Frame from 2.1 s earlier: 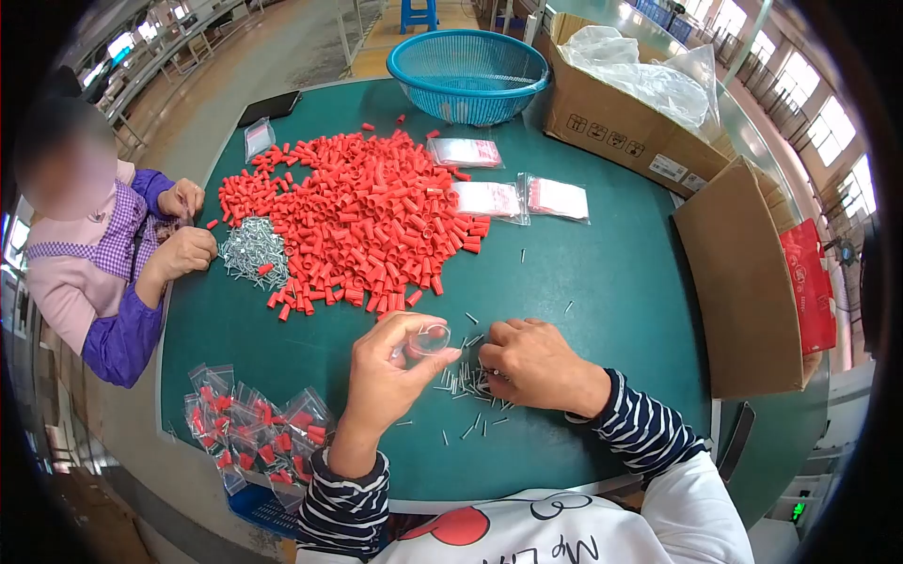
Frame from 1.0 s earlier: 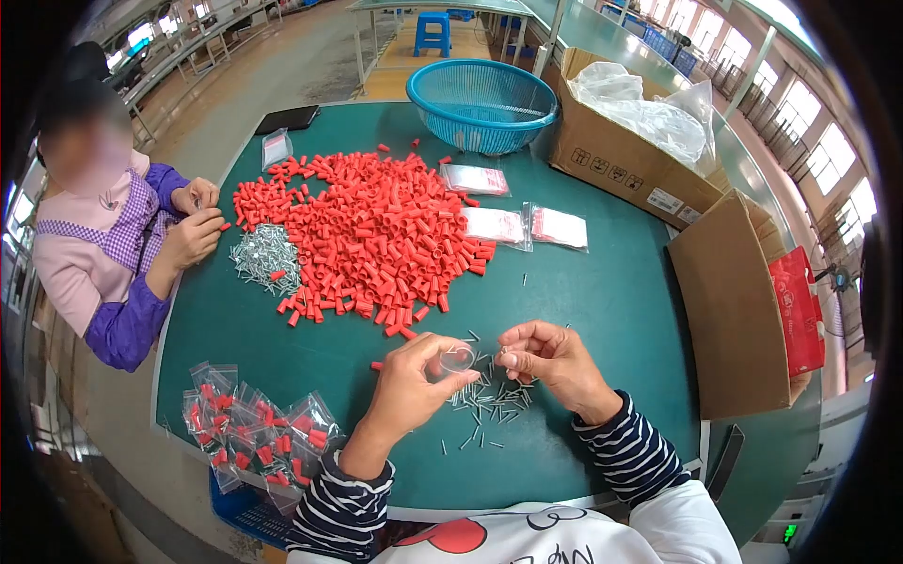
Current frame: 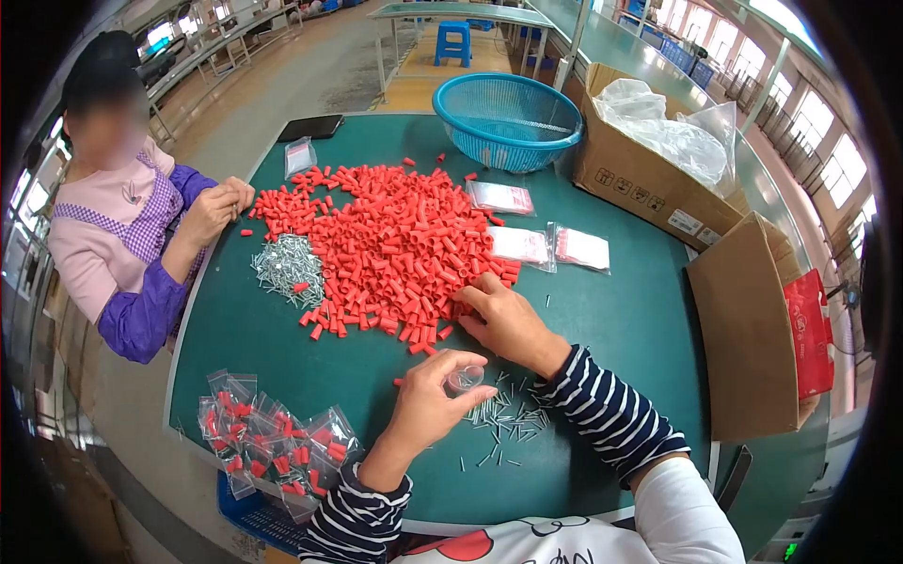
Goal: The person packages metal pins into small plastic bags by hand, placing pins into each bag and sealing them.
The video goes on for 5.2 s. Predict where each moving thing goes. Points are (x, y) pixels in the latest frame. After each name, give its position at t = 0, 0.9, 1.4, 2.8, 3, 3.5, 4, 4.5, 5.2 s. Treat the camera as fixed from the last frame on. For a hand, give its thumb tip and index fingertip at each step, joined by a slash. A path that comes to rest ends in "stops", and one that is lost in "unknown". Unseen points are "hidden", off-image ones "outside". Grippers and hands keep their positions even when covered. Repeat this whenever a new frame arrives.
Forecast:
small clear zip bag: (466, 376) (461, 378) (483, 370) (477, 371) (482, 389) (504, 362) (332, 438) stops
small clear zip bag: hidden hidden hidden hidden hidden hidden (465, 393) (497, 394) (497, 382)
bunch of empty clear bags: hidden hidden (454, 387) (453, 381) (450, 378) (444, 372) (452, 411) (460, 389) (446, 388)
red plastic caps: (461, 307) (465, 377) hidden hidden hidden (511, 364) (338, 452) stops
left hand: (491, 391)/(480, 361) (485, 388)/(479, 360) (495, 394)/(482, 344) (488, 373)/(480, 367) (493, 382)/(487, 376) (470, 360)/(471, 358) (462, 357)/(472, 342) (503, 380)/(506, 364) (490, 377)/(491, 363)
right hand: (466, 321)/(459, 298) (497, 389)/(468, 365) (492, 388)/(492, 355) (516, 370)/(516, 368) (509, 384)/(509, 381) (510, 344)/(512, 348) (488, 348)/(487, 308) (506, 386)/(506, 383) (513, 369)/(510, 360)

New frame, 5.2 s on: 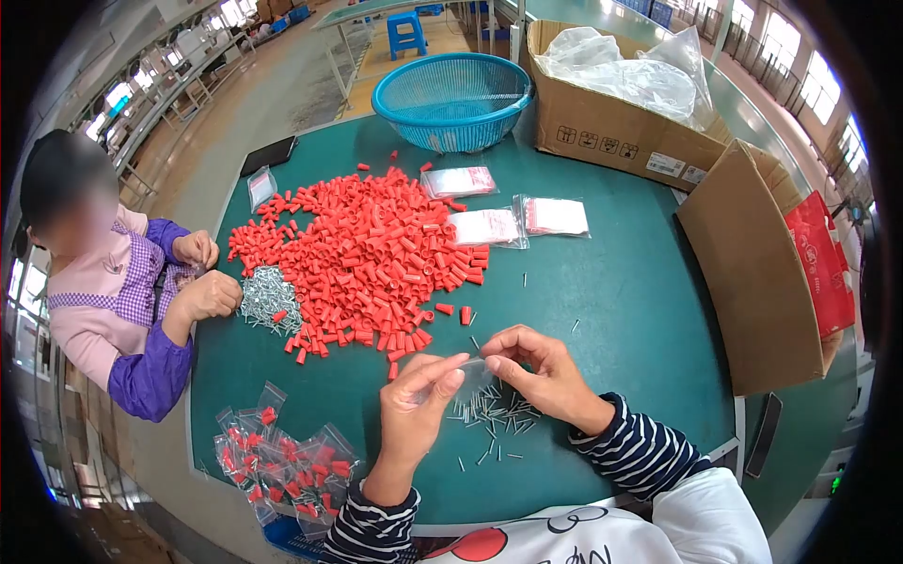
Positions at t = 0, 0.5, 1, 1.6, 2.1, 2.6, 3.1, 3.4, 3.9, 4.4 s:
bunch of empty clear bags: (419, 395) (418, 398) (424, 392) (423, 392) (428, 394) (433, 389) (429, 389) (427, 388) (439, 395) (440, 394)
pinch of metal pins: hidden hidden hidden hidden hidden hidden (496, 340) (501, 347) (510, 360) (520, 374)
left hand: (463, 376)/(462, 361) (469, 389)/(454, 387) (472, 384)/(450, 381) (461, 380)/(456, 371) (471, 384)/(466, 373) (477, 386)/(465, 368) (466, 380)/(458, 354) (467, 383)/(454, 357) (477, 386)/(464, 376) (474, 385)/(464, 364)
right hand: (489, 363)/(486, 353) (495, 352)/(491, 348) (522, 328)/(520, 316) (551, 354)/(539, 345) (560, 345)/(557, 337) (511, 353)/(482, 344) (514, 342)/(501, 337) (526, 367)/(506, 358) (524, 391)/(529, 377) (530, 385)/(532, 379)

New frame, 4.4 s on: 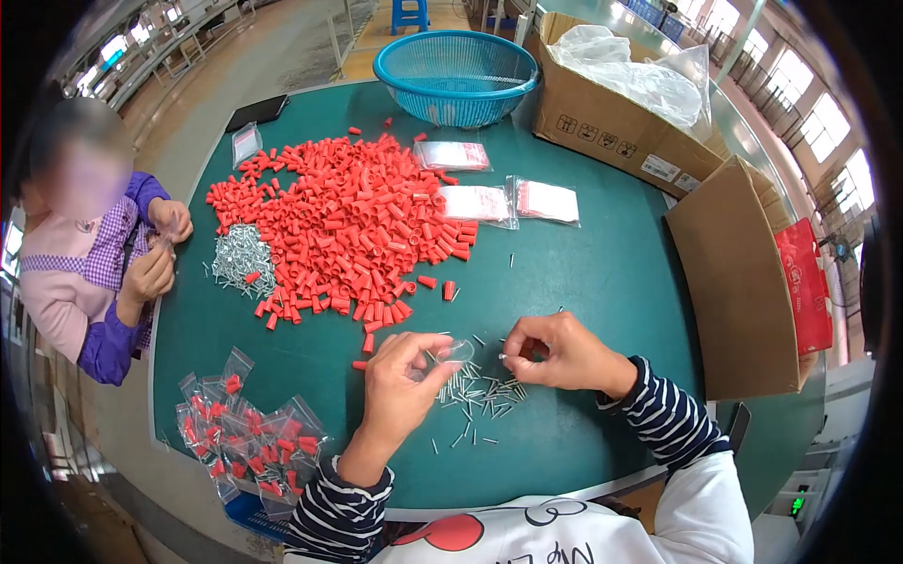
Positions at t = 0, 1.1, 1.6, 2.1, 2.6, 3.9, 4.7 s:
small clear zip bag: (454, 354) (462, 354) (438, 348) (434, 344) (434, 350) (437, 349) (418, 328)
bunch of empty clear bags: (419, 371) (420, 370) (395, 364) (392, 364) (395, 364) (381, 373) (395, 396)
red plastic caps: (449, 290) (449, 290) (448, 283) (444, 307) (438, 339) (438, 355) (422, 338)
left hand: (454, 364)/(446, 340) (457, 369)/(447, 341) (433, 361)/(424, 344) (431, 358)/(419, 338) (433, 355)/(423, 337) (421, 348)/(426, 342) (397, 341)/(400, 324)
right hand: (514, 368)/(515, 362) (487, 315)/(474, 297) (458, 294)/(446, 283) (432, 278)/(428, 266) (455, 346)/(434, 333) (458, 340)/(458, 331) (439, 316)/(439, 307)

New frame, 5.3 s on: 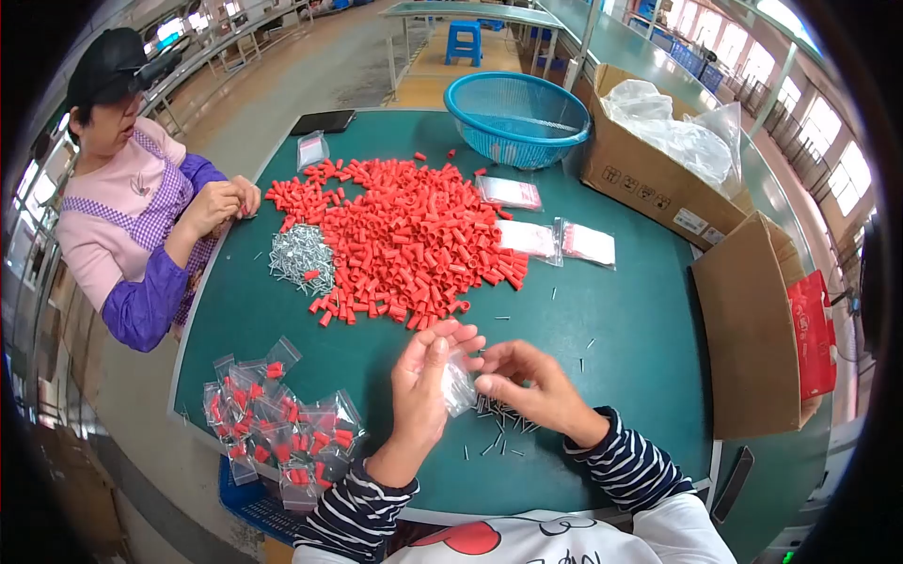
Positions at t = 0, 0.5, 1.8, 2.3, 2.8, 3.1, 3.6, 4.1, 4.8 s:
bunch of empty clear bags: (456, 385) (470, 371) (436, 372) (435, 377) (446, 378) stops
left hand: (439, 339)/(453, 323) (452, 357)/(454, 301) (479, 362)/(480, 346) (479, 373)/(466, 368) (484, 375)/(478, 366) (484, 370)/(486, 358) (485, 376)/(482, 355) (487, 379)/(479, 350) (484, 376)/(478, 348)
right hand: (480, 380)/(483, 363) (474, 375)/(469, 378) (497, 360)/(495, 359) (519, 348)/(517, 331) (560, 345)/(559, 333) (570, 375)/(566, 361) (558, 366)/(560, 356) (541, 366)/(545, 358) (530, 376)/(534, 365)

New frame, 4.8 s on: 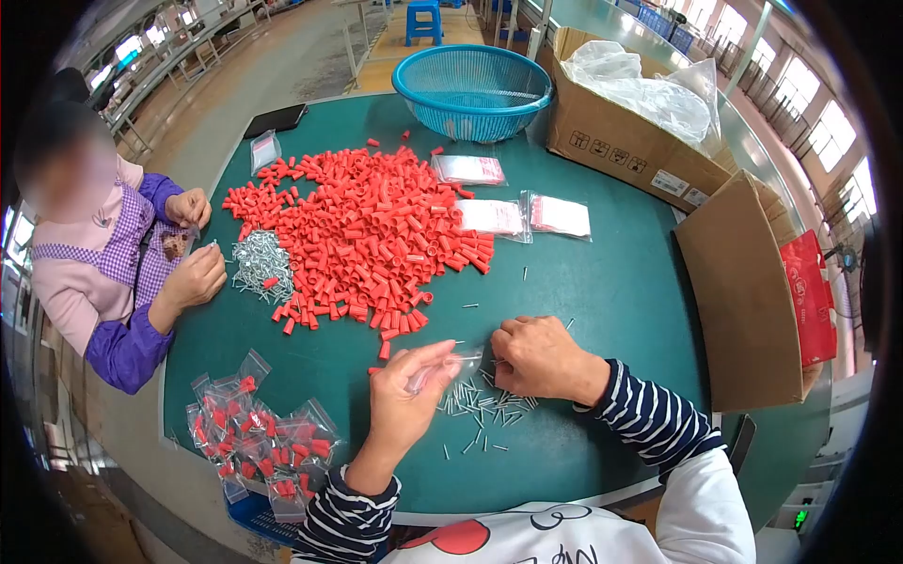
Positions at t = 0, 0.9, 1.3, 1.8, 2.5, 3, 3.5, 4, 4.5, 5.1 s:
small clear zip bag: (464, 361) (457, 363) (464, 369) (490, 349) (464, 353) (472, 356) (459, 364) (453, 372) (444, 363) (450, 369)
pinch of metal pins: hidden (486, 364) (469, 355) (476, 342) (483, 325) (470, 356) hidden hidden hidden hidden
red plastic caps: hidden hidden hidden hidden hidden hidden hidden hidden (459, 262) (452, 317)
left hand: (454, 373)/(445, 343) (456, 378)/(442, 367) (463, 386)/(453, 362) (463, 381)/(452, 358) (456, 368)/(450, 355) (456, 372)/(453, 360) (471, 389)/(460, 345) (469, 395)/(465, 356) (465, 381)/(455, 345) (469, 382)/(459, 348)
right hand: (506, 367)/(509, 354) (496, 373)/(498, 363) (492, 374)/(483, 359) (477, 311)/(474, 300) (493, 333)/(494, 322) (502, 363)/(477, 356) (493, 375)/(477, 366) (492, 291)/(485, 275) (487, 276)/(478, 267) (469, 370)/(443, 359)

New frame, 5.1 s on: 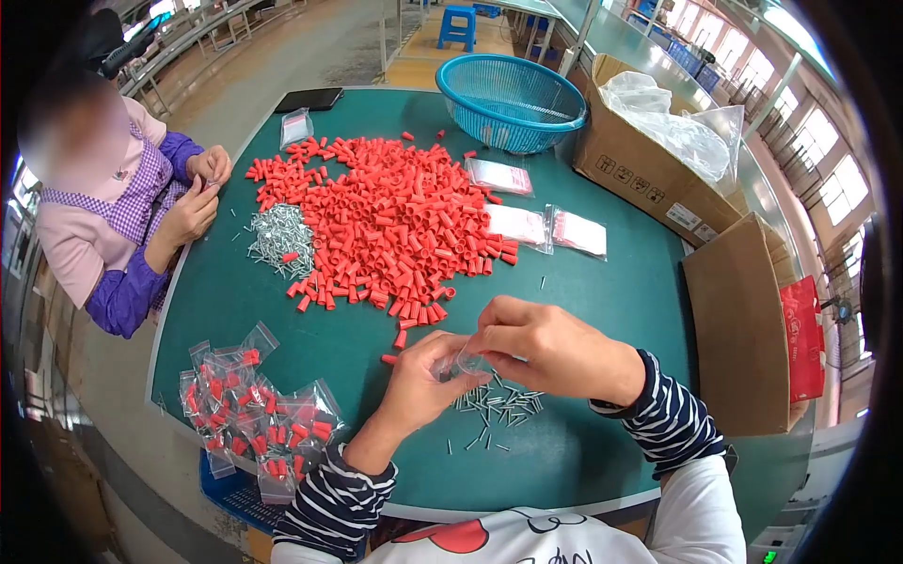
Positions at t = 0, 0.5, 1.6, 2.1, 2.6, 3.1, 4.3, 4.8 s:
small clear zip bag: (471, 362) (475, 364) (481, 356) (479, 358) (487, 366) (314, 408) stops
bunch of empty clear bags: (444, 369) (448, 372) (422, 359) (424, 367) (431, 371) (415, 359) (450, 367) (453, 368)
red plastic caps: (483, 311) (473, 365) (480, 363) (480, 364) (460, 380) (267, 418) hidden hidden
left hand: (484, 378)/(478, 344) (483, 381)/(484, 340) (465, 352)/(458, 325) (467, 358)/(465, 353) (471, 361)/(469, 356) (436, 340)/(455, 327) (484, 358)/(466, 358) (453, 336)/(463, 337)
right hand: (494, 364)/(472, 350) (496, 369)/(480, 327) (503, 354)/(507, 347) (499, 353)/(501, 347) (489, 363)/(495, 359) (406, 394)/(385, 340) (502, 370)/(500, 361) (506, 354)/(501, 350)

